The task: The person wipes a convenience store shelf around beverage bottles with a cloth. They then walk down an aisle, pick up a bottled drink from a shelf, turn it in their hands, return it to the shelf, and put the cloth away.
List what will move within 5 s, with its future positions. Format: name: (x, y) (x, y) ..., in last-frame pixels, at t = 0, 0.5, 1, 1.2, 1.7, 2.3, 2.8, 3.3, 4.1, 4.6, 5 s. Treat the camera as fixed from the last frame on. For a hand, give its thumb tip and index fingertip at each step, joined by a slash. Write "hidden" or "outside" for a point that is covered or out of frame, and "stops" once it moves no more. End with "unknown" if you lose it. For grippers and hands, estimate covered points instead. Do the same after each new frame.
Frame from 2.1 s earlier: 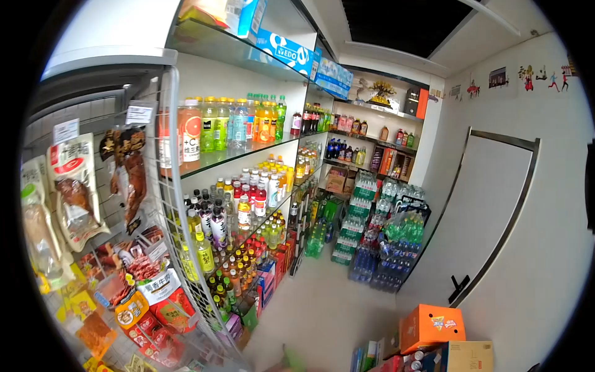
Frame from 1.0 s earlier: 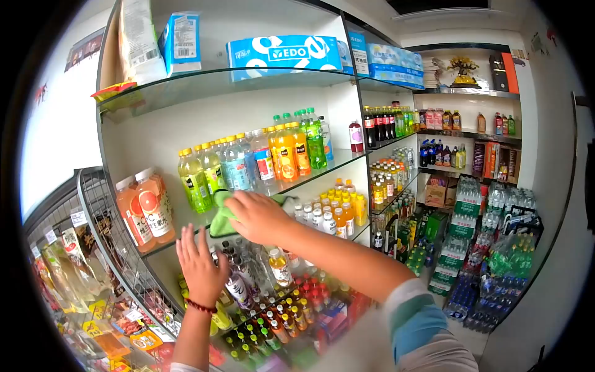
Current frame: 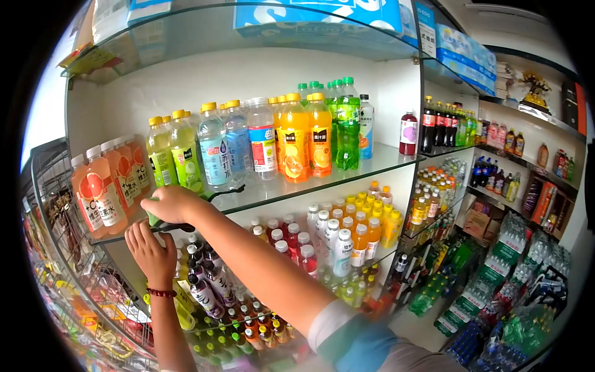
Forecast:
right hand: (147, 204)/(157, 203) (149, 206)/(161, 203) (149, 192)/(162, 199) (150, 191)/(164, 201) (149, 195)/(163, 200) (150, 209)/(163, 196) (151, 208)/(165, 205) (150, 202)/(165, 204) (157, 182)/(162, 197) (153, 197)/(164, 195) (148, 198)/(164, 188)

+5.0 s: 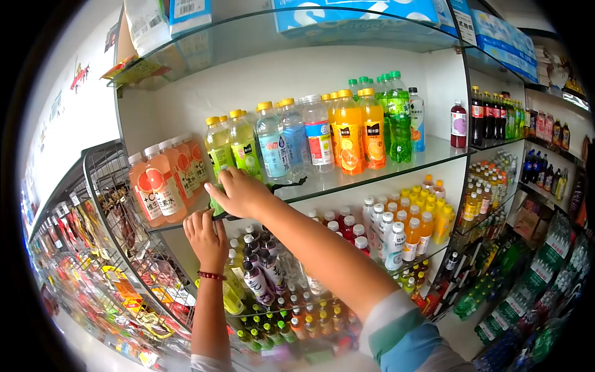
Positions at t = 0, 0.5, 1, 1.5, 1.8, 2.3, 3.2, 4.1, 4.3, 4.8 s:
right hand: (209, 189)/(224, 180) (273, 166)/(286, 146) (271, 178)/(285, 161) (270, 182)/(287, 160) (270, 183)/(285, 162) (270, 181)/(283, 162) (272, 179)/(279, 162) (272, 182)/(283, 155) stops

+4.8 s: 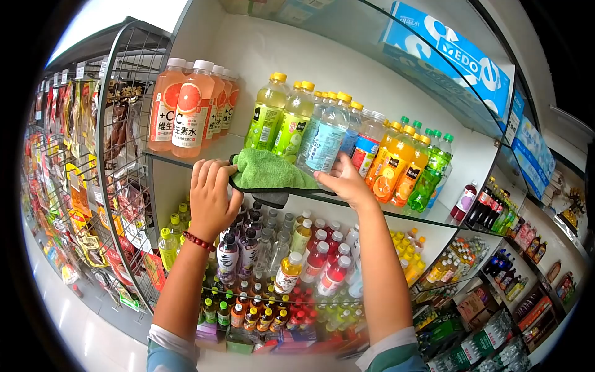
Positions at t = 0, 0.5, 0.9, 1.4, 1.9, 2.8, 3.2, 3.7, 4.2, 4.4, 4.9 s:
green cleaning cloth with black trim: (267, 173) (267, 173) (267, 173) (267, 173) (267, 173) (267, 173) (267, 173) (267, 173) (235, 171) stops
left hand: (234, 189)/(231, 170) (234, 189)/(231, 169) (234, 188)/(231, 170) (234, 188)/(232, 170) (235, 188)/(233, 170) (235, 187)/(233, 169) (233, 188)/(233, 170) (235, 189)/(234, 170) (227, 191)/(220, 163) stops
right hand: (314, 173)/(326, 150) (315, 172)/(324, 154) (314, 173)/(325, 152) (315, 170)/(326, 151) (315, 167)/(328, 152) (315, 168)/(329, 152) (311, 168)/(330, 154) (334, 157)/(344, 162) (234, 153)/(243, 157) (232, 149)/(238, 157) (237, 154)/(246, 161)

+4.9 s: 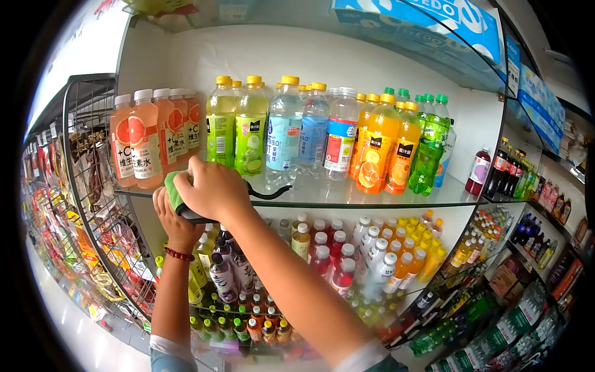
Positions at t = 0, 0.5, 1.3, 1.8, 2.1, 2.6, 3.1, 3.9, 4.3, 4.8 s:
green cleaning cloth with black trim: (191, 195) (192, 189) (210, 185) stops
right hand: (183, 176)/(199, 179) (184, 167)/(202, 170) (314, 48)/(324, 57) (307, 90)/(319, 87) (311, 88)/(315, 81) (309, 92)/(320, 83) (312, 90)/(316, 84) (308, 91)/(317, 86) (311, 86)/(323, 84) (312, 91)/(327, 85)

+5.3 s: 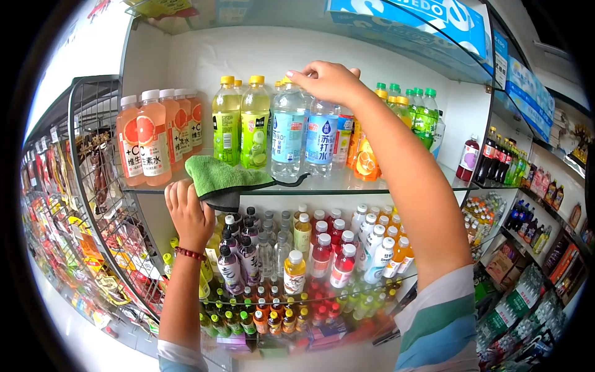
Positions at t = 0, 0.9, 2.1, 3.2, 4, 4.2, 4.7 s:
left hand: (205, 198)/(196, 184) (204, 199)/(195, 184) (206, 198)/(191, 181) (209, 196)/(190, 172) stops
right hand: (289, 79)/(306, 78) (293, 83)/(294, 82) (193, 185)/(211, 175) (194, 172)/(211, 174) stops

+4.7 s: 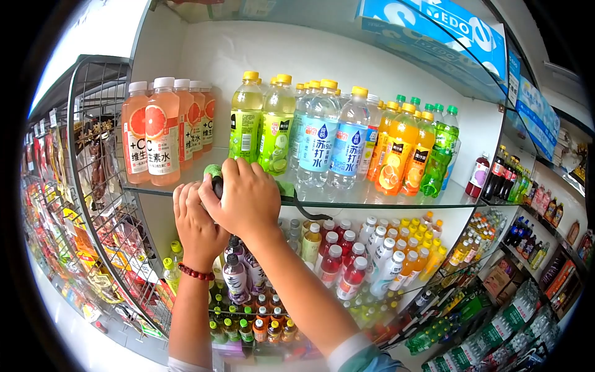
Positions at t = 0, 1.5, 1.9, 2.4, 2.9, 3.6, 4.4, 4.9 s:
green cleaning cloth with black trim: (242, 182) (306, 191) (343, 194) (383, 196) (397, 199) (402, 194) (383, 192) (347, 189)
left hand: (222, 203)/(206, 176) (208, 208)/(216, 187) (209, 207)/(219, 188) (211, 206)/(220, 189) (215, 206)/(220, 188) (216, 196)/(216, 187) (216, 207)/(213, 189) (213, 214)/(211, 190)
right hand: (210, 176)/(230, 180) (278, 192)/(297, 190) (325, 194)/(339, 192) (377, 195)/(386, 194) (398, 197)/(406, 198) (405, 192)/(408, 193) (378, 189)/(382, 184) (324, 182)/(335, 188)

